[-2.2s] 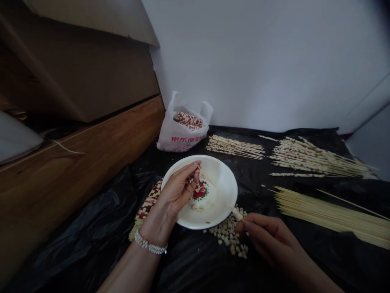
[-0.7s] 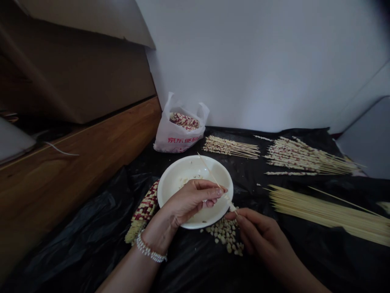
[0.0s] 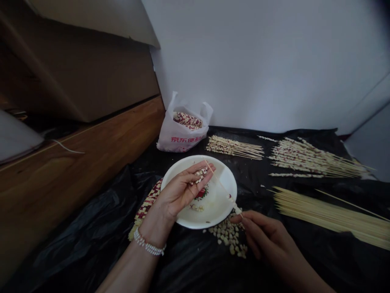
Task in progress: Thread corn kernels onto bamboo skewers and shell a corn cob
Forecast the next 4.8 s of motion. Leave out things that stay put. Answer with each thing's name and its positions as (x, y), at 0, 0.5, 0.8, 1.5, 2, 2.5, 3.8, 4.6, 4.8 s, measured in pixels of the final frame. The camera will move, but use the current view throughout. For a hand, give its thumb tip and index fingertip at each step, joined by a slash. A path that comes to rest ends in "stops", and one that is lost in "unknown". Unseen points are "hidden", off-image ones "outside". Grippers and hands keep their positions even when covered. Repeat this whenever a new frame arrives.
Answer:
bamboo skewer with corn kernels: (224, 189) (223, 189) (220, 194) (218, 195) (219, 194) stops
handful of corn kernels: (200, 175) (196, 177) (194, 177) (192, 178) (191, 178) (190, 178) (190, 181) (192, 182) (193, 182)
left hand: (202, 180)/(205, 160) (198, 169)/(202, 159) (197, 167)/(198, 157) (196, 165)/(198, 158) (196, 168)/(195, 158) (192, 167)/(191, 158) (196, 167)/(194, 161) stops
right hand: (241, 217)/(229, 224) (240, 218)/(228, 225) (237, 221)/(227, 232) stops

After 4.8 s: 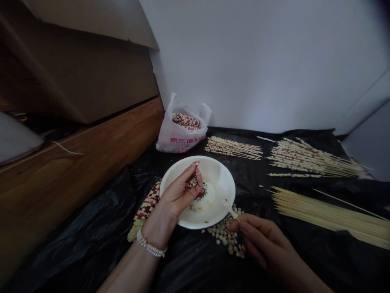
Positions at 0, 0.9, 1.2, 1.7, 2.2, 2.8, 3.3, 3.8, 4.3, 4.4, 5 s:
bamboo skewer with corn kernels: (219, 194) (223, 188) (222, 186) (222, 187) (223, 189) (221, 191) (216, 194) stops
handful of corn kernels: (192, 182) (206, 192) (211, 201) (200, 179) (194, 181) (190, 179) (190, 180) (190, 178) (190, 180) stops
left hand: (196, 167)/(195, 159) (217, 180)/(218, 178) (227, 195)/(227, 192) (199, 187)/(205, 162) (197, 170)/(201, 162) (194, 169)/(196, 160) (195, 169)/(194, 158) (193, 165)/(196, 159) (193, 166)/(195, 159) (193, 166)/(195, 159) (196, 166)/(199, 162)

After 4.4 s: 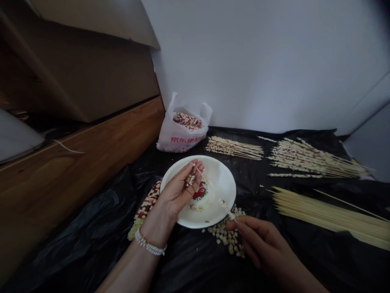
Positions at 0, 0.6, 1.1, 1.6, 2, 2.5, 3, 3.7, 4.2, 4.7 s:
bamboo skewer with corn kernels: (216, 193) (217, 194) (218, 194) (221, 191) (222, 187) (224, 187) (223, 187) (221, 192) (215, 195) (216, 194)
handful of corn kernels: (190, 179) (191, 181) (193, 182) (201, 188) (211, 197) (201, 179) (196, 178) (190, 179) stops
left hand: (194, 165)/(195, 159) (197, 166)/(199, 162) (197, 166)/(199, 162) (208, 172)/(210, 170) (223, 187)/(226, 185) (199, 190)/(208, 164) (195, 166)/(204, 160) (194, 168)/(196, 160) (196, 170)/(196, 160) (194, 166)/(195, 158)
right hand: (234, 221)/(225, 232) (234, 222)/(225, 233) (235, 222)/(224, 231) (236, 219)/(225, 228) (240, 218)/(226, 224) (241, 216)/(229, 223) (240, 218)/(227, 223) (238, 220)/(225, 228) (233, 223)/(223, 233) (234, 222)/(224, 233)

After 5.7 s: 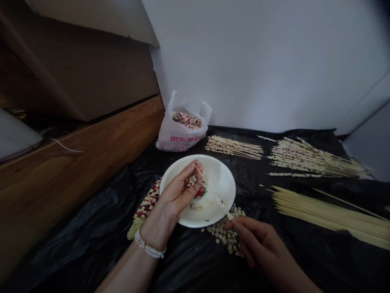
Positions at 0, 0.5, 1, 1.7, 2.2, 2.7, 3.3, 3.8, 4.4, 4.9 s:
bamboo skewer with corn kernels: (216, 194) (217, 193) (221, 189) (222, 186) (223, 188) (222, 189) (217, 192) (215, 194) stops
handful of corn kernels: (191, 181) (194, 182) (205, 190) (203, 180) (199, 182) (192, 180) (189, 181) (189, 181) (188, 179) (185, 179)
left hand: (198, 166)/(198, 159) (199, 167)/(199, 162) (214, 179)/(215, 174) (201, 192)/(210, 164) (202, 172)/(209, 165) (194, 166)/(200, 161) (194, 167)/(196, 159) unknown
right hand: (233, 223)/(222, 232) (234, 221)/(222, 231) (236, 218)/(223, 225) (239, 217)/(226, 224) (238, 217)/(225, 224) (237, 219)/(223, 224) (234, 221)/(223, 232) (232, 223)/(223, 234) stops

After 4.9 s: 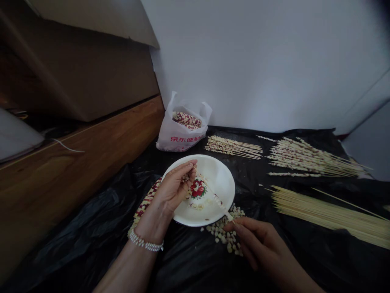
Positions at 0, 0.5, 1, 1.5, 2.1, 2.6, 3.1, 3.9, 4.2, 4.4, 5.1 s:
bamboo skewer with corn kernels: (214, 194) (215, 193) (216, 193) (216, 193) (220, 188) (223, 185) (223, 187) (222, 188) (222, 188) (221, 189) (217, 192)
handful of corn kernels: (185, 178) (186, 181) (191, 181) (191, 181) (206, 192) (204, 185) (197, 180) (190, 185) (193, 179) (194, 179) (189, 181)
left hand: (192, 168)/(194, 161) (193, 166)/(194, 159) (196, 166)/(198, 160) (195, 165)/(198, 160) (213, 178)/(216, 174) (206, 181)/(215, 169) (198, 168)/(206, 163) (197, 167)/(202, 161) (193, 166)/(202, 163) (194, 173)/(200, 162) (192, 167)/(193, 160)
right hand: (232, 222)/(222, 236) (231, 220)/(222, 232) (233, 222)/(223, 234) (232, 222)/(223, 234) (236, 219)/(225, 226) (239, 215)/(227, 222) (239, 217)/(226, 223) (237, 217)/(225, 224) (237, 218)/(225, 225) (236, 218)/(224, 224) (233, 222)/(222, 230)

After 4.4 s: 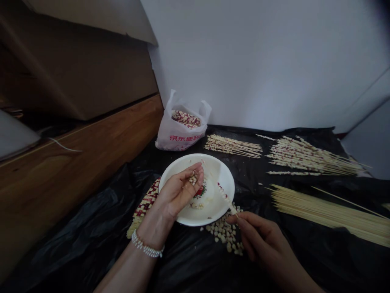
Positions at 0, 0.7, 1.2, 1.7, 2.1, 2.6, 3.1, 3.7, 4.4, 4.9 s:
bamboo skewer with corn kernels: (221, 188) (217, 191) (214, 192) (215, 192) (215, 192) (215, 193) (216, 193) (220, 189) (221, 189) (215, 191)
handful of corn kernels: (193, 178) (188, 180) (188, 180) (189, 180) (187, 178) (187, 178) (191, 180) (208, 192) (195, 181) (187, 179)
left hand: (194, 172)/(199, 161) (192, 166)/(193, 159) (193, 166)/(193, 158) (192, 165)/(194, 160) (193, 164)/(193, 161) (194, 166)/(194, 161) (196, 167)/(198, 163) (215, 180)/(218, 176) (196, 170)/(199, 165) (190, 166)/(192, 159)
right hand: (236, 217)/(224, 223) (233, 221)/(222, 230) (232, 221)/(223, 233) (232, 221)/(223, 233) (232, 223)/(223, 235) (231, 224)/(223, 237) (232, 223)/(222, 236) (236, 218)/(223, 224) (237, 218)/(224, 224) (232, 222)/(222, 232)

